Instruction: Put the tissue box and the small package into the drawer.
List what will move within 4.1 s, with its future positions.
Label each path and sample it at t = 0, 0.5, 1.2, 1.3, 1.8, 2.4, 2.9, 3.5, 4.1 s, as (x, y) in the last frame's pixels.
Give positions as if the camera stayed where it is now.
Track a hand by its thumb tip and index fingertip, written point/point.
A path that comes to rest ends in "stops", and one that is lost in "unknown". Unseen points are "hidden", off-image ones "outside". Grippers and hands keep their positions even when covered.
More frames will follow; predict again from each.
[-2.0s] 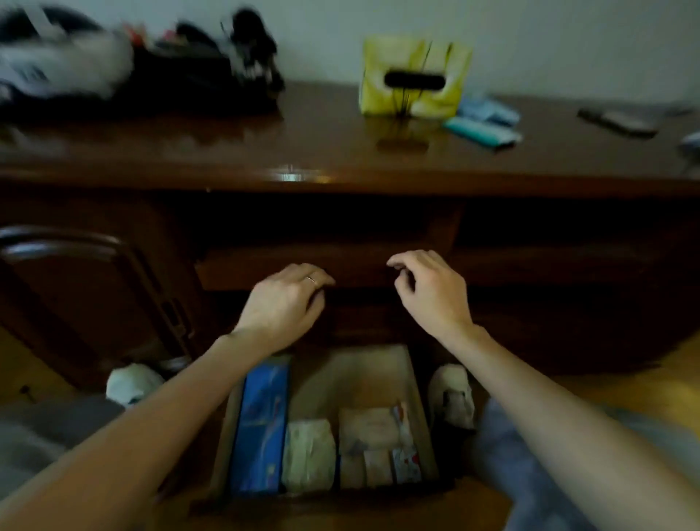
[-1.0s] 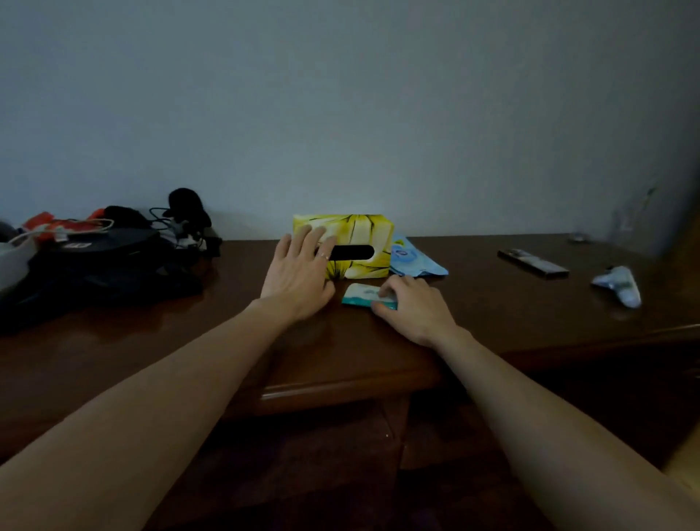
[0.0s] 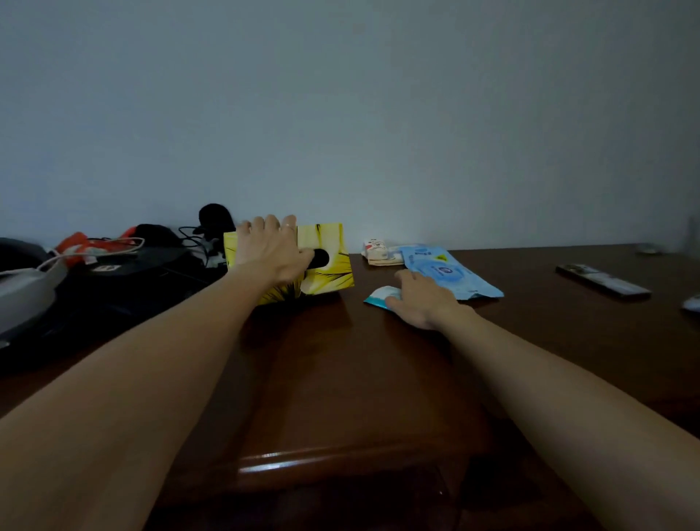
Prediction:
yellow floral tissue box: (297, 261) (304, 251) (306, 288) (309, 326) outside outside outside outside outside
small red and white pocket tissue pack: (377, 247) (372, 244) (391, 254) (397, 265) outside outside outside outside outside
left hand: (309, 247)/(286, 223) (324, 238)/(299, 223) (299, 259)/(297, 246) (319, 274)/(282, 278) outside outside outside outside outside
right hand: (385, 298)/(396, 275) (357, 254)/(362, 246) (390, 261)/(385, 259) (394, 270)/(389, 267) outside outside outside outside outside

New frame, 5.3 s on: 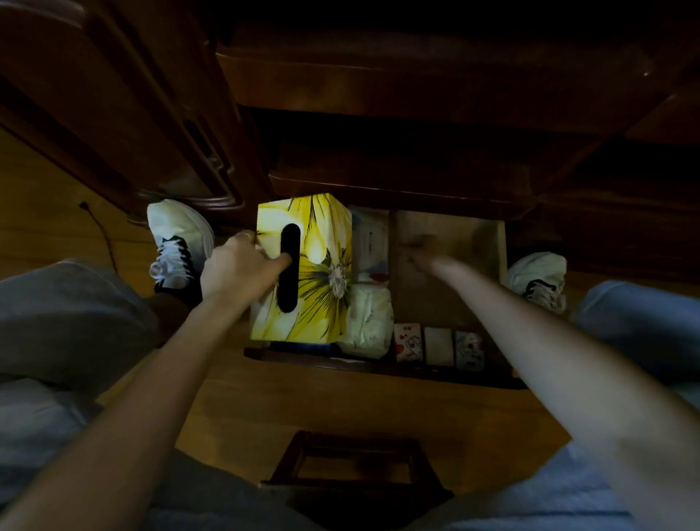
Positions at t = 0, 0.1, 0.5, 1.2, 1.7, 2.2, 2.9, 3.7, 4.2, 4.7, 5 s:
yellow floral tissue box: (304, 269) (323, 261) (426, 247) (431, 269) (428, 266) (432, 272) (435, 259) (434, 255) (432, 271) (431, 290) (432, 295)
left hand: (290, 254)/(260, 256) (310, 251)/(272, 245) (416, 252)/(390, 245) (360, 329)/(358, 312) (357, 321)/(357, 289) (351, 315)/(356, 284) (385, 325)/(382, 315) (380, 309)/(388, 289) (380, 308)/(377, 292) (363, 302)/(366, 271) (360, 322)/(369, 284)
right hand: (398, 247)/(401, 246) (397, 230)/(398, 235) (432, 260)/(450, 201) (443, 264)/(412, 227) (438, 257)/(415, 226) (447, 258)/(427, 248) (467, 257)/(454, 228) (467, 242)/(455, 224) (459, 260)/(448, 241) (458, 271)/(452, 260) (458, 280)/(452, 268)

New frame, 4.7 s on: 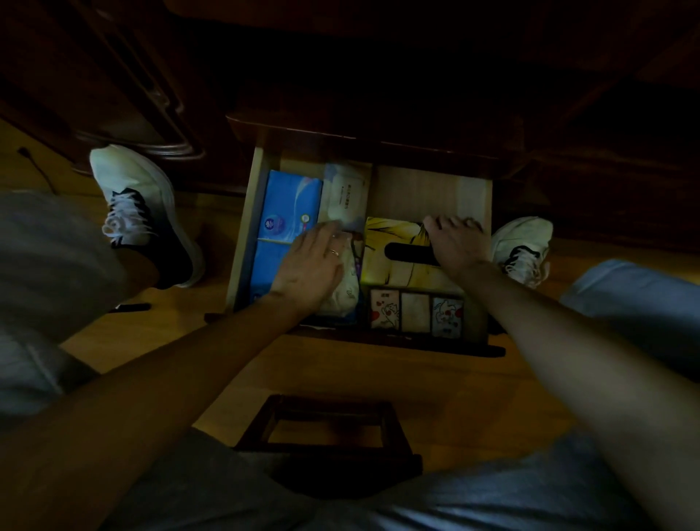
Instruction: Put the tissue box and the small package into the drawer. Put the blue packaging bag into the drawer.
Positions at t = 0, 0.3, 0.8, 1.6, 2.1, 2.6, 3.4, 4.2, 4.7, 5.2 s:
yellow floral tissue box: (411, 255) (412, 261) (414, 263) (415, 264) (413, 262) (402, 278) stops
beige wet wipes pack: (345, 197) (345, 197) (345, 197) (345, 197) (345, 197) (345, 197) (385, 185) (407, 259) (417, 258) (417, 258)
left hand: (337, 266)/(341, 232) (334, 287)/(345, 247) (343, 279)/(347, 263) (332, 287)/(333, 272) (330, 279)/(338, 261) (317, 261)/(325, 254) (312, 248)/(306, 221) (383, 249)/(370, 226) (350, 155)/(367, 139) unknown
right hand: (441, 235)/(435, 223) (440, 245)/(434, 231) (423, 256)/(428, 227) (418, 254)/(426, 225) (417, 255)/(426, 229) (365, 199)/(384, 201) (396, 188)/(389, 194) (406, 282)/(401, 215) (425, 167)/(406, 126) unknown

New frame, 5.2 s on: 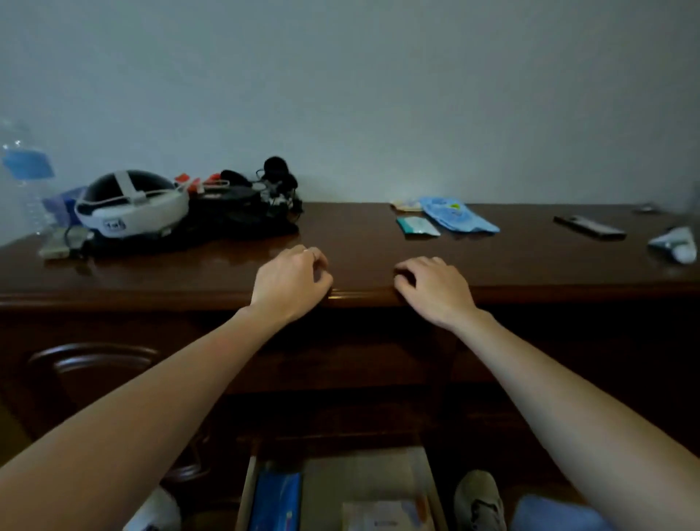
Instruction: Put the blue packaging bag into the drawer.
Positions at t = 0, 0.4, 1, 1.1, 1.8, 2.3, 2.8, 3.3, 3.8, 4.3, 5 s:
small teal and white wipes packet: (418, 226) (418, 226) (410, 223) (406, 228) (324, 286) (275, 512) (264, 521) (271, 518) (268, 523) (287, 516) (276, 529)
light blue packaging bag: (457, 216) (457, 216) (443, 209) (435, 211) (392, 271) (333, 505) (353, 481) (355, 473) (356, 475) (354, 471) (332, 475)
beige wet wipes pack: (385, 518) (385, 518) (385, 518) (385, 518) (385, 518) (385, 518) (385, 518) (385, 518) (385, 518) (385, 518) (364, 481)
left hand: (326, 269)/(325, 262) (401, 238)/(399, 209) (425, 229)/(407, 216) (422, 232)/(402, 224) (323, 296)/(314, 296) (299, 507)/(287, 500) (279, 524)/(267, 513) (278, 529)/(280, 515) (281, 528)/(275, 516) (298, 526)/(291, 513) outside/(276, 524)
right hand: (396, 275)/(395, 266) (435, 229)/(428, 224) (441, 222)/(445, 226) (442, 224)/(446, 230) (421, 296)/(398, 287) (371, 505)/(365, 512) (398, 498)/(377, 491) (346, 486)/(341, 488) (354, 485)/(370, 488) (361, 479)/(372, 482) (372, 505)/(356, 461)

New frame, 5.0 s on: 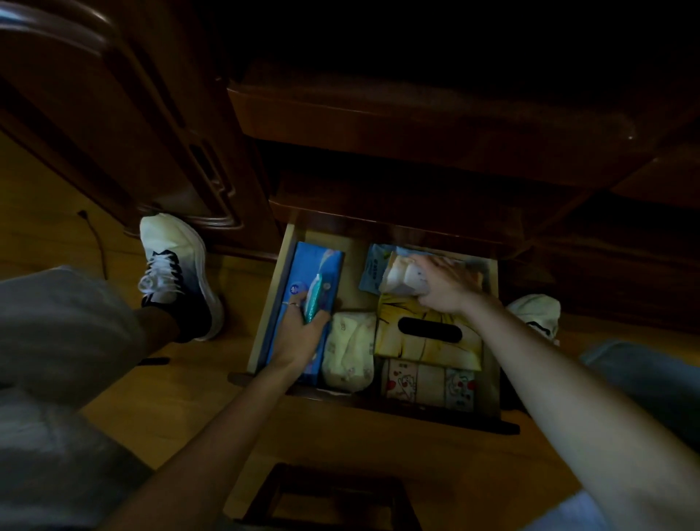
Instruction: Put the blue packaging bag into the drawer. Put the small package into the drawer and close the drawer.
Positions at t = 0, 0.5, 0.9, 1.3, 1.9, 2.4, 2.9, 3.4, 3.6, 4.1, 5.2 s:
small teal and white wipes packet: (314, 298) (342, 291) (387, 297) (413, 266) (418, 280) (442, 288) (442, 288) hidden hidden hidden hidden
beige wet wipes pack: (416, 276) (418, 279) (448, 281) stops
beige wet wipes pack: outside outside outside outside outside outside outside outside outside outside (430, 309)
left hand: (326, 309)/(314, 293) (354, 307)/(333, 282) (375, 331)/(372, 268) (370, 317)/(356, 266) (332, 339)/(314, 302) (353, 269)/(357, 230) outside outside outside outside (392, 289)/(384, 274)
right hand: (419, 299)/(410, 254) (419, 274)/(413, 250) (402, 277)/(387, 278) (434, 271)/(432, 268) (428, 285)/(418, 267) (438, 255)/(419, 245) outside outside outside outside (492, 332)/(544, 218)

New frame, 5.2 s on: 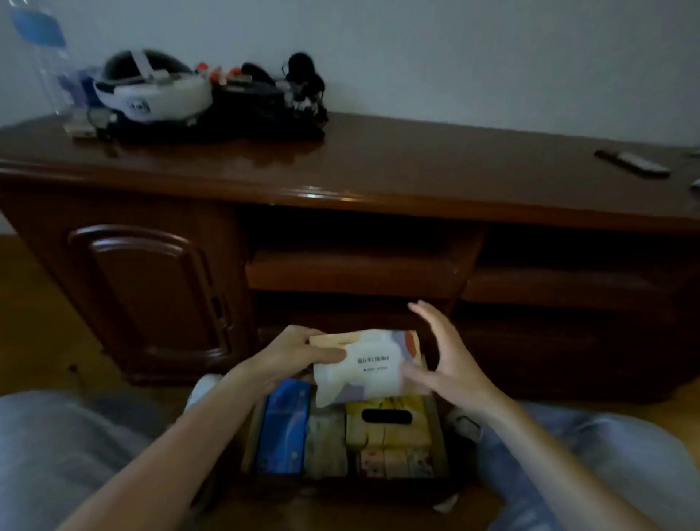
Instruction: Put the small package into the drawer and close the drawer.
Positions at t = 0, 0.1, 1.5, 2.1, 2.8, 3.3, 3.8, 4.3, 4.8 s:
small teal and white wipes packet: hidden hidden (369, 373) (342, 356) (331, 365) (360, 361) (364, 368) (371, 356) (371, 356)
beige wet wipes pack: (367, 365) (359, 391) (305, 389) (316, 380) (323, 377) (360, 376) (357, 372) (371, 358) (371, 358)
wooden drawer: (346, 427) (346, 427) (346, 427) (346, 427) (346, 427) (346, 427) (346, 427) (346, 427) (345, 390)
left hand: (345, 353)/(340, 348) (344, 378)/(337, 378) (286, 395)/(282, 398) (299, 384)/(299, 383) (308, 374)/(314, 380) (298, 424)/(286, 398) (297, 420)/(288, 398) (315, 495)/(321, 464) (304, 443)/(307, 433)
right hand: (395, 364)/(405, 308) (368, 429)/(360, 359) (373, 385)/(371, 370) (349, 352)/(347, 345) (334, 395)/(332, 364) (364, 378)/(364, 360) (378, 379)/(363, 363) (358, 421)/(358, 409) (387, 458)/(381, 437)

